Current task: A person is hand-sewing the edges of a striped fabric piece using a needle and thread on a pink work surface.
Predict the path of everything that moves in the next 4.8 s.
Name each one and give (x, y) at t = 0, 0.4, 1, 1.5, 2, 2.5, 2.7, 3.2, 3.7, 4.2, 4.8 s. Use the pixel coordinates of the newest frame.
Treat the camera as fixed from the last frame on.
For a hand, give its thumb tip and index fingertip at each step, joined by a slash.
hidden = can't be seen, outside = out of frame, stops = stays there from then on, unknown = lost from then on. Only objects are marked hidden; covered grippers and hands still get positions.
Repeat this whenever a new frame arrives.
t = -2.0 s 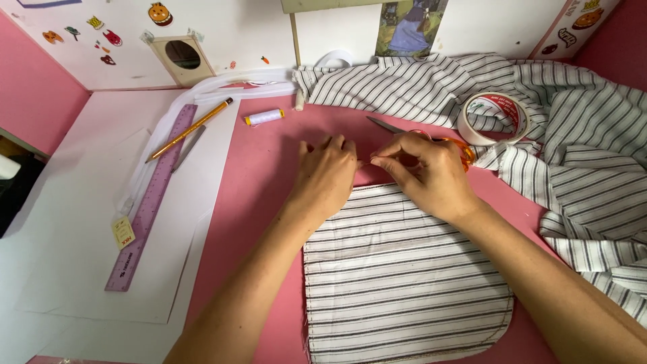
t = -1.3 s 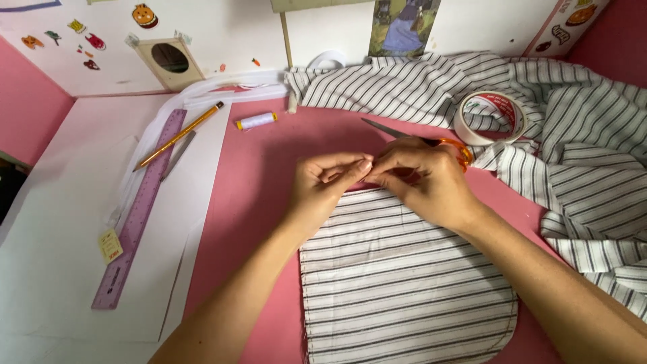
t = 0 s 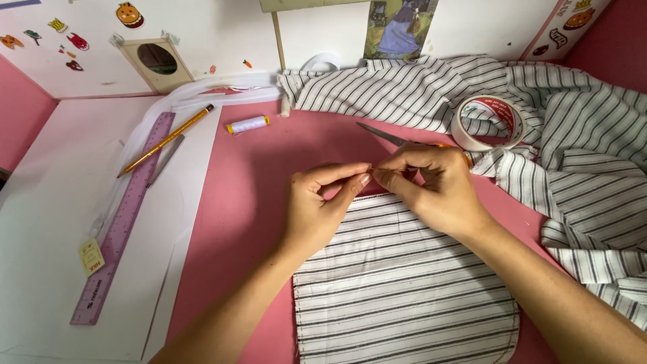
thin sewing thread with needle: (371, 172) (372, 172) (371, 173) (368, 173) (372, 177) (367, 183) (362, 177) (361, 160) (365, 180) stops
left hand: (365, 178)/(370, 164) (366, 178)/(372, 165) (364, 177)/(373, 166) (361, 176)/(363, 151) (368, 180)/(375, 166) (353, 181)/(355, 192) (344, 175)/(341, 191) (318, 156)/(320, 167) (349, 175)/(354, 184) (353, 176)/(356, 189) (354, 178)/(367, 159)
right hand: (378, 175)/(372, 177) (377, 172)/(373, 177) (376, 174)/(371, 176) (375, 176)/(366, 171) (374, 181)/(371, 178) (372, 187)/(372, 181) (377, 185)/(376, 179) (400, 174)/(396, 166) (379, 178)/(362, 160) (377, 173)/(362, 169) (372, 179)/(367, 179)

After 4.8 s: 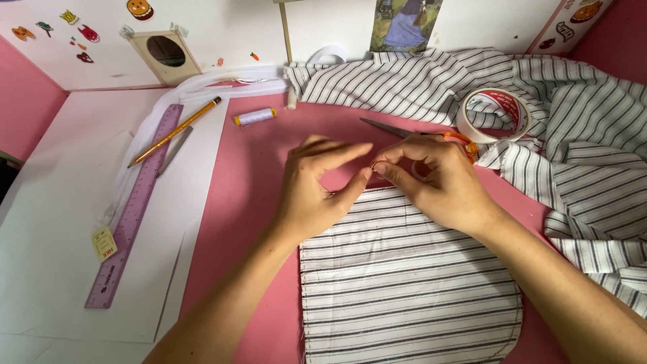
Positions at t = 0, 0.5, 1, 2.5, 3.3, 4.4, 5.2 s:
left hand: (361, 168)/(374, 149) (366, 167)/(381, 164) (372, 168)/(384, 163) (350, 159)/(362, 160) (371, 164)/(376, 165) (355, 158)/(358, 158) (374, 172)/(371, 169)
right hand: (378, 169)/(373, 169) (382, 170)/(379, 170) (378, 168)/(376, 172) (386, 160)/(385, 165) (385, 158)/(385, 161) (383, 165)/(373, 165) (374, 162)/(360, 156)

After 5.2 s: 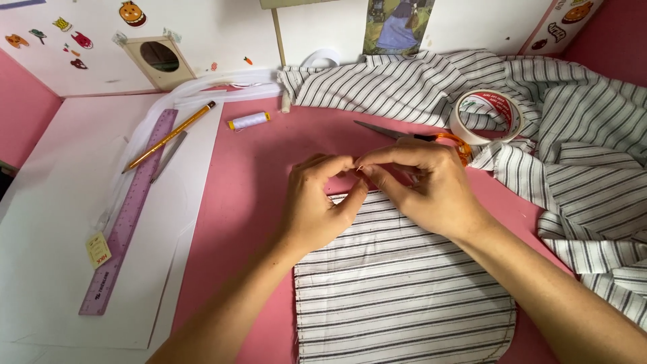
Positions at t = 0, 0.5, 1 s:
right hand: (365, 166)/(351, 161) (365, 167)/(356, 159) (375, 164)/(363, 152)

